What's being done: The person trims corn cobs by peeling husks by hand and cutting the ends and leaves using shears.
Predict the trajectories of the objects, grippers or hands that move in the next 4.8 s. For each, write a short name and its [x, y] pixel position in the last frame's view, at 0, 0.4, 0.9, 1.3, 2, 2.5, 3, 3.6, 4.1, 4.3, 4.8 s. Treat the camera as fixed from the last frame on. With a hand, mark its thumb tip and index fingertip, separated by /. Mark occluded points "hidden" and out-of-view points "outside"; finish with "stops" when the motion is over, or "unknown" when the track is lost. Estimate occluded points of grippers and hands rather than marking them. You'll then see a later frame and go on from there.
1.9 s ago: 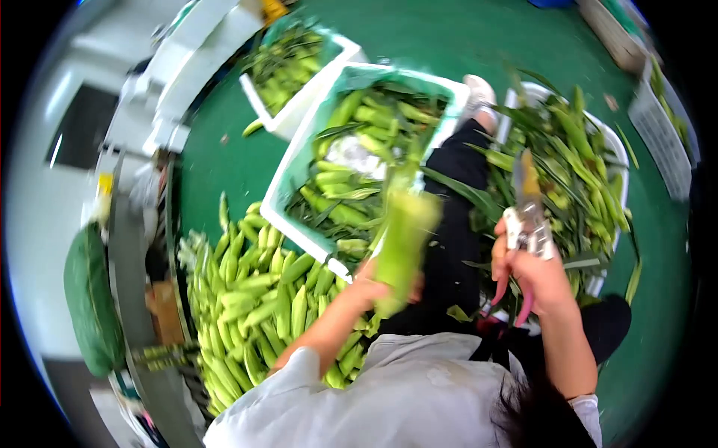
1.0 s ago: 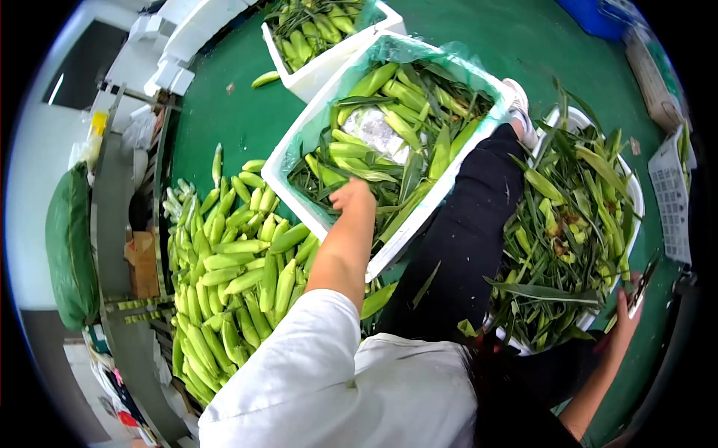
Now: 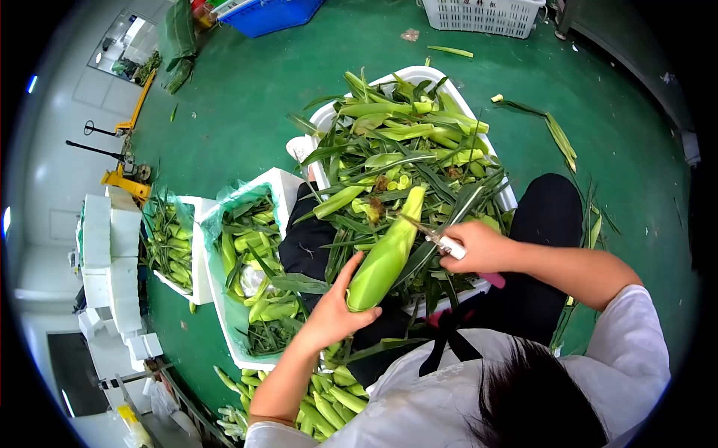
pruning shears with pink handles: [444, 242] [444, 248] [482, 230] [440, 246] [447, 258] [414, 318] [434, 303] [387, 281] [442, 247] [469, 252] [450, 234]
green corn cob: [381, 260] [387, 265] [348, 259] [383, 257] [380, 299] outside hidden hidden hidden hidden hidden
green corn cob: hidden hidden hidden hidden hidden [244, 337] [261, 317] [273, 262] [382, 240] [384, 243] [381, 221]
left hand: [379, 312]/[354, 253] [348, 268]/[380, 211] [320, 240]/[353, 218] [393, 284]/[371, 239] [360, 282]/[414, 281] outside [281, 298]/[288, 309] [312, 287]/[279, 262] [359, 282]/[353, 236] [361, 273]/[358, 228] [347, 244]/[335, 188]
right hand: [446, 265]/[450, 250] [438, 286]/[427, 241] [468, 245]/[481, 205] [428, 278]/[422, 233] [436, 292]/[428, 273] [415, 349]/[405, 312] [429, 329]/[423, 301] [379, 316]/[375, 246] [432, 272]/[430, 258] [465, 271]/[457, 279] [428, 281]/[424, 232]

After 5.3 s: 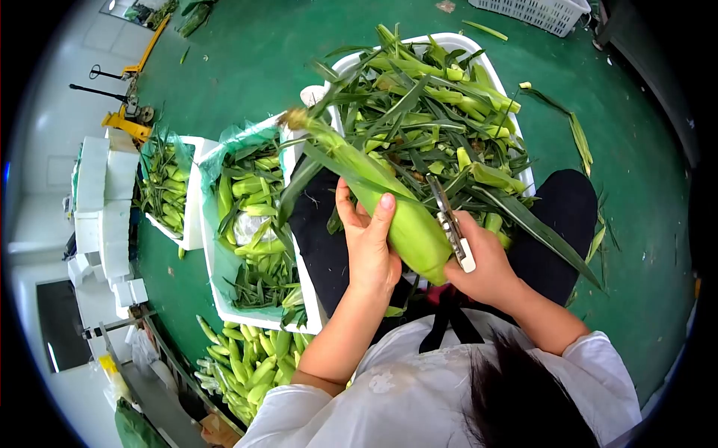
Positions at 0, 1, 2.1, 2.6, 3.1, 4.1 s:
pruning shears with pink handles: [453, 235] [472, 236] [444, 237] [322, 256] [467, 144] [444, 194]
green corn cob: [387, 207] [389, 265] [375, 269] [280, 306] hidden hidden
green corn cob: hidden hidden hidden [259, 251] [259, 251] [349, 189]
left hand: [391, 197]/[349, 174] [385, 261]/[424, 244] [399, 290]/[380, 224] [316, 333]/[312, 288] [223, 393]/[226, 384] [354, 253]/[323, 209]
right hand: [446, 261]/[447, 223] [468, 275]/[443, 211] [411, 274]/[408, 245] [322, 278]/[310, 263] [456, 153]/[463, 151] [426, 231]/[431, 166]

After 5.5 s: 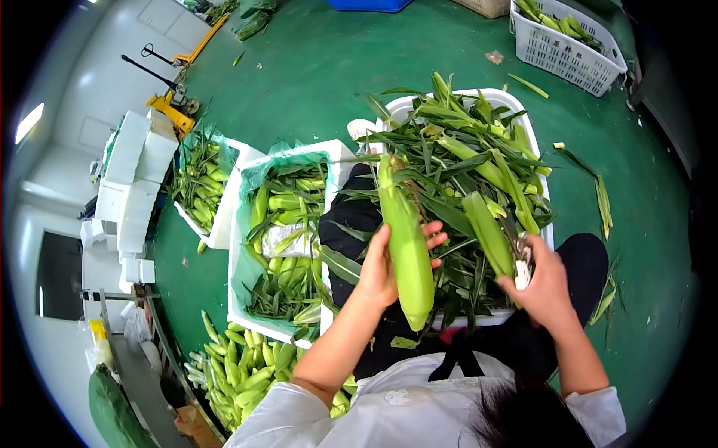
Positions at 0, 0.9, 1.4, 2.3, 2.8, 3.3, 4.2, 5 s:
pruning shears with pink handles: [521, 267] [510, 301] [473, 287] [439, 326] [484, 292] [520, 257] [538, 197] [517, 255]
green corn cob: [407, 249] [424, 299] [312, 309] hidden hidden hidden hidden hidden
pale corn cob with loose husk: hidden hidden hidden [306, 309] [316, 258] [472, 261] [517, 205] [376, 240]
left hand: [382, 220]/[422, 217] [411, 315]/[434, 283] [276, 298]/[336, 286] [343, 287]/[324, 282] [300, 272]/[355, 250] [440, 258]/[491, 274] [439, 186]/[465, 200] [372, 232]/[389, 225]
right hand: [504, 283]/[526, 242] [493, 329]/[487, 310] [457, 315]/[449, 297] [432, 343]/[428, 317] [460, 329]/[455, 270] [512, 291]/[507, 234] [530, 240]/[519, 212] [501, 274]/[517, 229]

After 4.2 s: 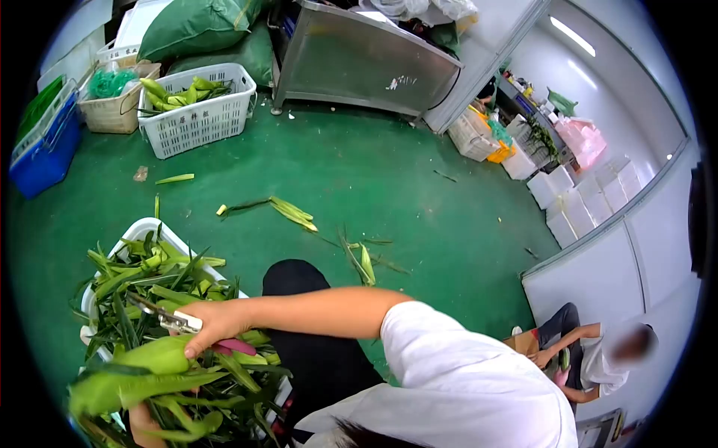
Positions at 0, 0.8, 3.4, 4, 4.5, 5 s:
pruning shears with pink handles: [174, 320] [213, 366] [196, 392] [185, 427] [142, 386] outside
pale corn cob with loose husk: [140, 367] [153, 433] [182, 418] [170, 429] [158, 440] outside
left hand: [128, 372]/[155, 359] [141, 435]/[146, 418] [184, 420]/[153, 415] [173, 436]/[176, 438] outside/[151, 437] outside
right hand: [192, 361]/[179, 340] [221, 387]/[194, 349] [205, 418]/[188, 405] [183, 442]/[162, 415] [151, 411]/[134, 391] unknown

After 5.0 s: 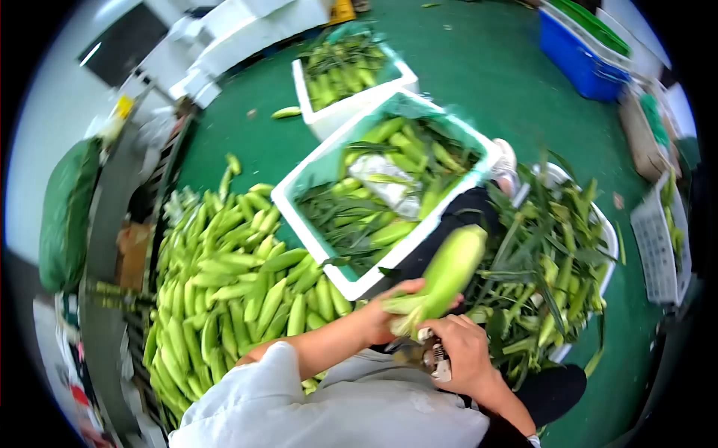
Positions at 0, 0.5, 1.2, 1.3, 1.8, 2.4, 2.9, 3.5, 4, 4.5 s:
pruning shears with pink handles: [435, 358] [508, 327] [515, 359] [518, 341] [535, 326] [546, 359] [530, 342] [568, 362] [512, 314] [511, 347]
green corn cob: [381, 132] [381, 132] [390, 134] [384, 161] [497, 293] [540, 317] [558, 269] [491, 273] [212, 278] hidden
left hand: [420, 275]/[452, 289] [187, 250]/[197, 246] [391, 146]/[383, 137] [388, 145]/[389, 149] [480, 312]/[509, 272] [524, 336]/[544, 298] [556, 259]/[556, 239] [500, 238]/[533, 260] [196, 261]/[213, 262] [390, 126]/[389, 128]
right hand: [430, 354]/[424, 327] [493, 332]/[496, 318] [508, 362]/[501, 350] [510, 346]/[507, 327] [515, 343]/[539, 300] [534, 368]/[537, 341] [520, 350]/[520, 326] [570, 391]/[546, 368] [510, 319]/[495, 307] [511, 346]/[501, 336]

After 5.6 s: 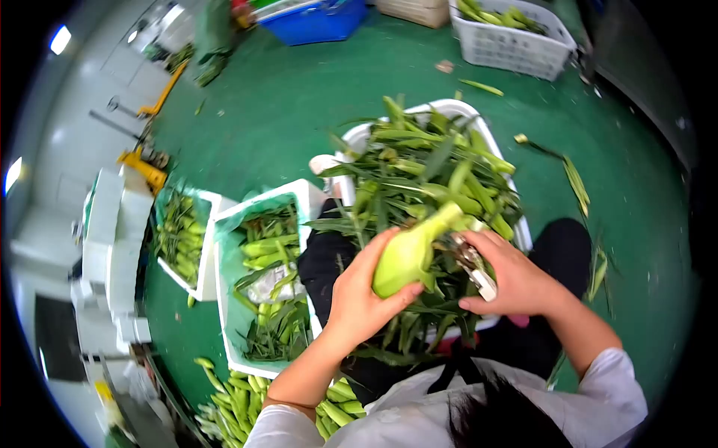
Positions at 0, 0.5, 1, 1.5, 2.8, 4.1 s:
pruning shears with pink handles: [475, 269] [499, 242] [470, 196] [431, 281] [396, 336] [450, 298]
green corn cob: [406, 255] [431, 270] [326, 265] [349, 289] hidden hidden
green corn cob with brown silk: hidden hidden hidden hidden [213, 274] [375, 291]
left hand: [420, 287]/[392, 231] [439, 302]/[415, 258] [289, 260]/[317, 229] [352, 299]/[334, 266] [288, 314]/[282, 302] [399, 298]/[372, 273]
right hand: [467, 304]/[464, 235] [475, 263]/[477, 233] [460, 220]/[466, 192] [414, 308]/[412, 282] [387, 357]/[389, 336] [437, 332]/[442, 270]

